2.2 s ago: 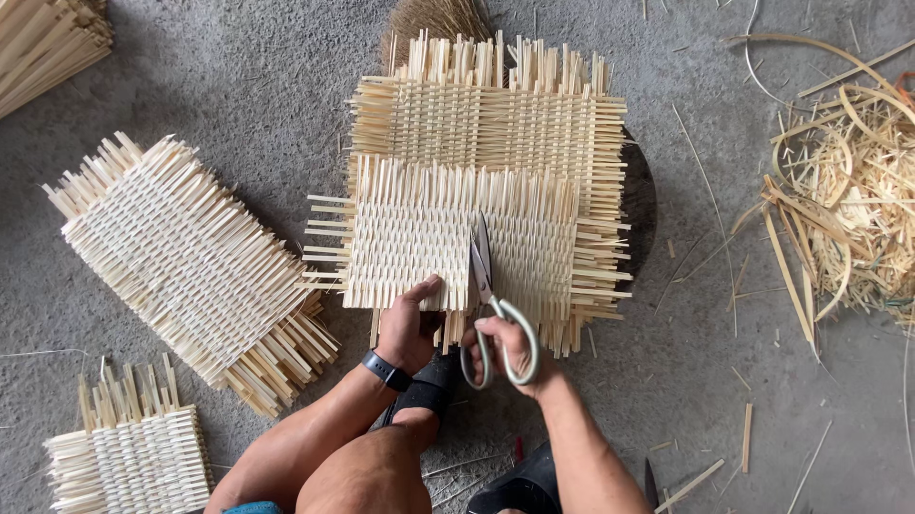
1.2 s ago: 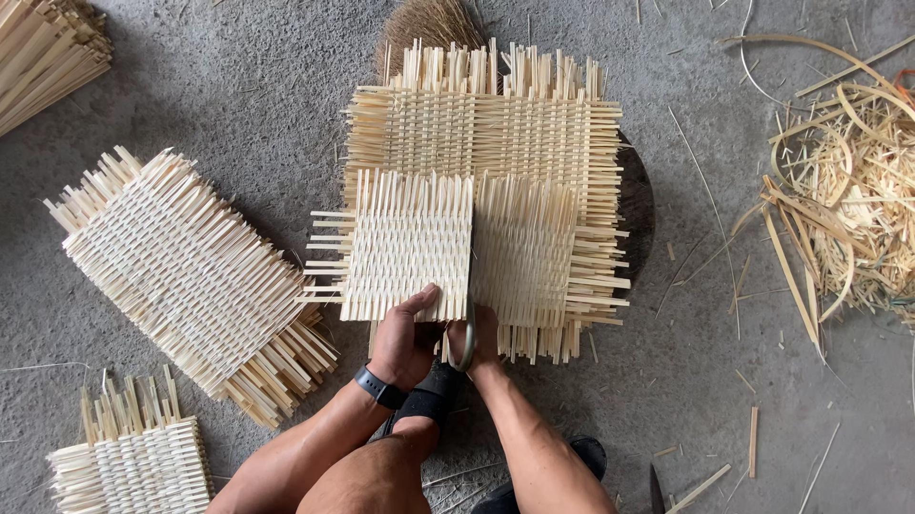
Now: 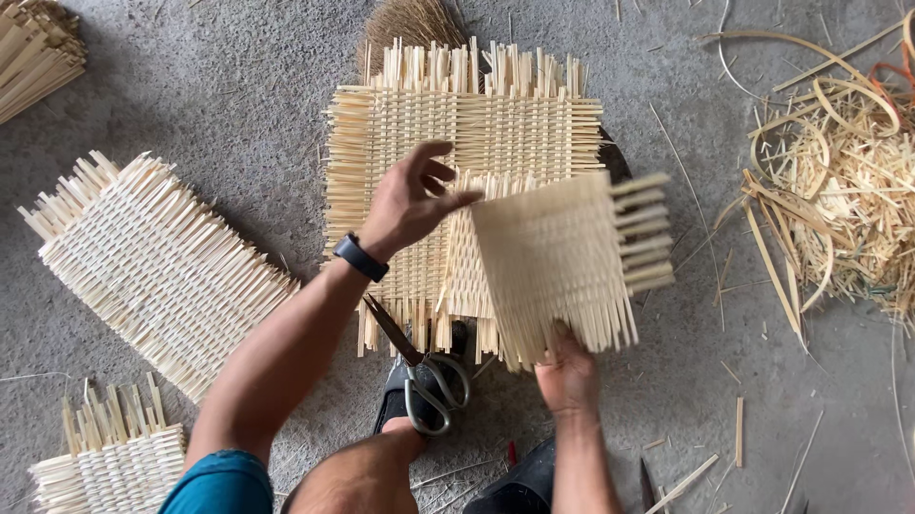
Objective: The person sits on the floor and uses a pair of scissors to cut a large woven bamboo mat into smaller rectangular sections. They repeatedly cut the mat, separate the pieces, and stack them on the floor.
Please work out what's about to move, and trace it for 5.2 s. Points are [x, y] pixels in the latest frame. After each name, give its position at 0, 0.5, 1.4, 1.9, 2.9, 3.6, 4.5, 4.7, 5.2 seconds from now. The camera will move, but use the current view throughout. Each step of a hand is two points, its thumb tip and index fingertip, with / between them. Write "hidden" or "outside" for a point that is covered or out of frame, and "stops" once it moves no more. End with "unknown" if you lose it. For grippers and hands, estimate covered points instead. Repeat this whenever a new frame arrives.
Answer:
large scissors with pale green handles: [417, 366] [417, 366] [417, 366] [417, 366] [417, 366] [417, 366] [432, 361] [457, 404] [492, 416]
small square woven bamboo piece: [555, 264] [555, 267] [526, 245] [510, 249] [390, 276] [108, 496] [133, 488] stops
small square woven bamboo piece: [466, 257] [466, 257] [466, 257] [507, 252] [327, 384] outside hidden hidden hidden
large woven bamboo mat: [460, 178] [460, 178] [460, 178] [460, 178] [460, 178] [460, 178] [425, 228] [437, 218] [499, 235]
left hand: [467, 207]/[452, 170] [438, 212]/[442, 219] [473, 288]/[459, 291] [460, 267]/[456, 264] [355, 297]/[356, 301] outside [360, 260]/[334, 250] [357, 262]/[336, 259] [347, 253]/[334, 261]
right hand: [556, 327]/[557, 306] [583, 321]/[581, 307] [560, 305]/[571, 280] [539, 302]/[551, 286] [480, 335]/[524, 298] [446, 352]/[448, 343] [456, 406]/[460, 369] [471, 449]/[473, 414] [484, 427]/[477, 446]

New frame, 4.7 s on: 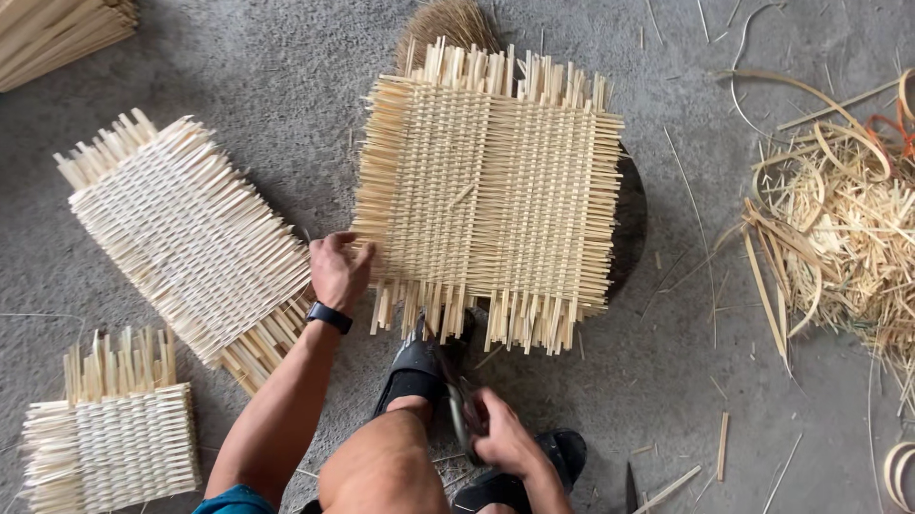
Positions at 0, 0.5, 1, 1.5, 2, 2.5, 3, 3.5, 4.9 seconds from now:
large scissors with pale green handles: [456, 391] [489, 405] [490, 397] [491, 402] [487, 409] [485, 394] [489, 399] [485, 369] [489, 403]
left hand: [372, 245]/[351, 241] [367, 233]/[352, 240] [370, 243]/[362, 245] [376, 250]/[363, 252] [372, 245]/[360, 241] [374, 249]/[362, 246] [375, 247]/[362, 244] [371, 250]/[359, 243] [379, 265]/[378, 258]
right hand: [467, 435]/[470, 402] [481, 414]/[473, 433] [476, 400]/[470, 419] [478, 410]/[472, 427] [477, 418]/[472, 437] [474, 400]/[468, 424] [479, 405]/[472, 431] [472, 373]/[469, 405] [474, 425]/[494, 427]

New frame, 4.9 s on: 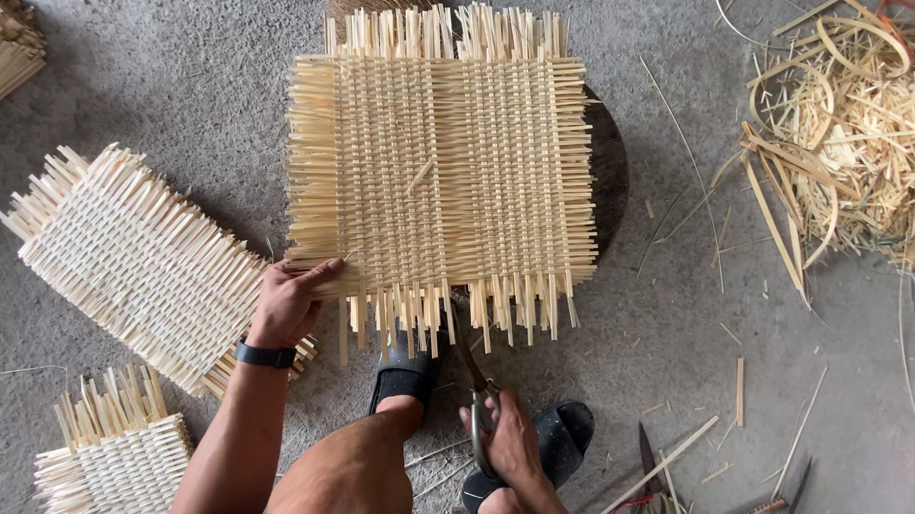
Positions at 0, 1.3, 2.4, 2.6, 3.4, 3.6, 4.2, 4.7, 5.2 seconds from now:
large scissors with pale green handles: [479, 385] [500, 377] stops
large woven bamboo mat: [443, 171] [435, 177] [461, 160] [462, 165] [444, 177] [445, 177] [442, 177] [441, 158] [430, 157]
left hand: [334, 264]/[334, 257] [313, 304]/[320, 299] [321, 272]/[328, 259] [321, 274]/[326, 261] [290, 63]/[250, 22] [294, 56]/[278, 49] [269, 64]/[253, 60] [263, 97]/[182, 71] [302, 263]/[298, 246]
right hand: [467, 410]/[489, 408] [631, 31]/[607, 16] [636, 36]/[626, 34] [633, 35]/[627, 42] [631, 83]/[623, 70] [630, 86]/[622, 72] [604, 79]/[614, 70] [586, 36]/[604, 38] [628, 31]/[647, 33]

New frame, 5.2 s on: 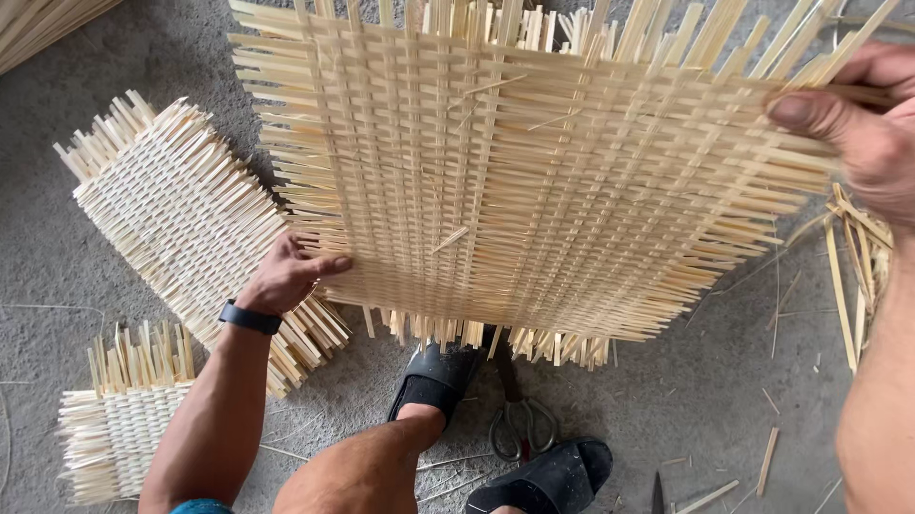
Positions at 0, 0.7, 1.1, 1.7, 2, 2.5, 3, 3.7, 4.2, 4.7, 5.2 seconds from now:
large scissors with pale green handles: [518, 410] [518, 410] [518, 410] [527, 410] [569, 498] [534, 357] [594, 393] [520, 446] [514, 394] [511, 387] [517, 405]
large woven bamboo mat: [508, 186] [531, 175] [513, 199] [518, 199] stops
left hand: [346, 264]/[343, 242] [380, 240]/[379, 237] [391, 239]/[384, 234] [400, 242]/[388, 237] [388, 233]/[388, 238] [379, 244]/[391, 251] [389, 255]/[397, 254] [398, 262]/[397, 251] [397, 265]/[395, 254] [459, 386]/[485, 291] [488, 343]/[510, 323]
right hand: [778, 100]/[797, 104] [729, 65]/[759, 47] [635, 292]/[649, 303] [528, 441]/[548, 413] outside [518, 378]/[529, 378] [559, 387]/[575, 392] [507, 465]/[513, 483] [492, 399]/[494, 427] [487, 400]/[495, 422] [505, 417]/[491, 441]

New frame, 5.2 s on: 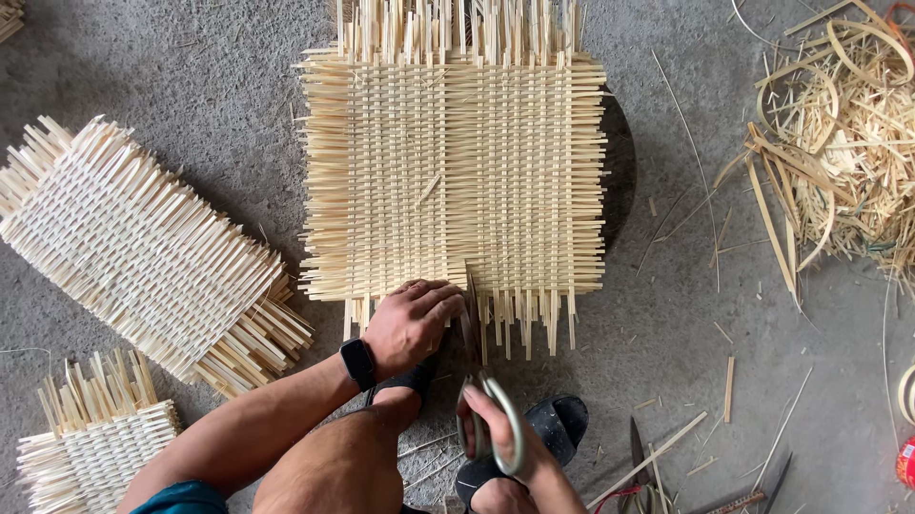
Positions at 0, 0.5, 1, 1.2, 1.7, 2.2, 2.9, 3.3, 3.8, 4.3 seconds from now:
large scissors with pale green handles: [476, 371] [474, 309] [476, 308] [476, 282] [478, 273] [489, 264] [475, 261] [482, 230] [487, 204] [486, 192]
left hand: [441, 318]/[459, 294] [443, 329]/[461, 299] [444, 325]/[461, 298] [444, 325]/[462, 302] [435, 325]/[459, 302] [433, 321]/[454, 295] [438, 318]/[450, 296] [437, 320]/[450, 300] [437, 322]/[449, 304] [432, 325]/[442, 306]
right hand: [469, 386]/[460, 411] [463, 327]/[458, 349] [458, 319]/[454, 341] [464, 299]/[454, 313] [465, 284]/[463, 314] [481, 282]/[473, 314] [448, 284]/[451, 296] [473, 253]/[464, 264] [483, 232]/[473, 246] [487, 220]/[476, 232]

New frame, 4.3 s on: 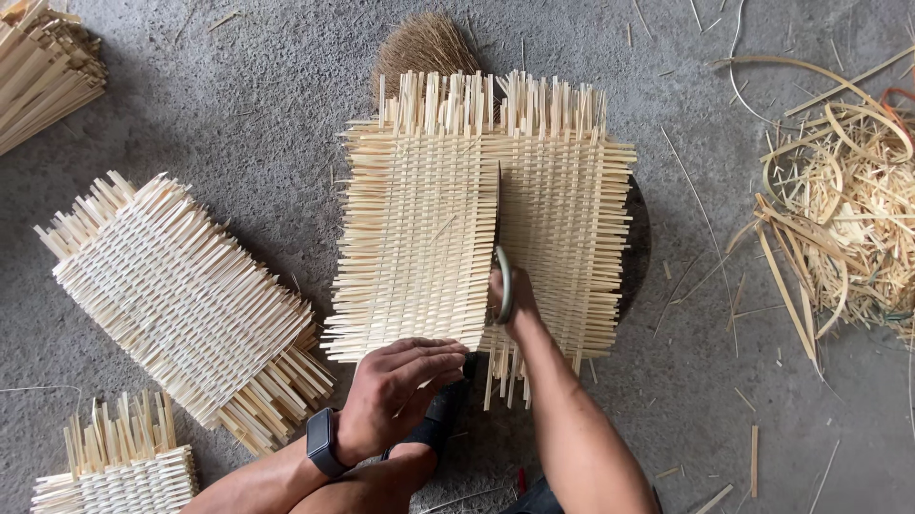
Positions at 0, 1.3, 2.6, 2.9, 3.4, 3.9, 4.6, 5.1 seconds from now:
large scissors with pale green handles: [499, 248] [507, 211] [560, 296] [497, 377] [465, 340] stops
large woven bamboo mat: [486, 240] [554, 373] stops
rectangular woven bamboo section: hidden [427, 238] [444, 206] [439, 173] [467, 204] [457, 200] [459, 204] [463, 214]
left hand: [451, 374]/[461, 356] [437, 382]/[447, 361] [418, 264]/[433, 259] [407, 235]/[418, 235] [435, 263]/[444, 260] [426, 261]/[435, 256] [428, 267]/[438, 263] [433, 275]/[443, 274]
right hand: [500, 275]/[489, 286] [495, 232]/[485, 246] [528, 288]/[511, 289] [480, 390]/[473, 399] [445, 352]/[450, 363] [445, 359]/[448, 371] [449, 362]/[449, 369] [453, 360]/[456, 383]

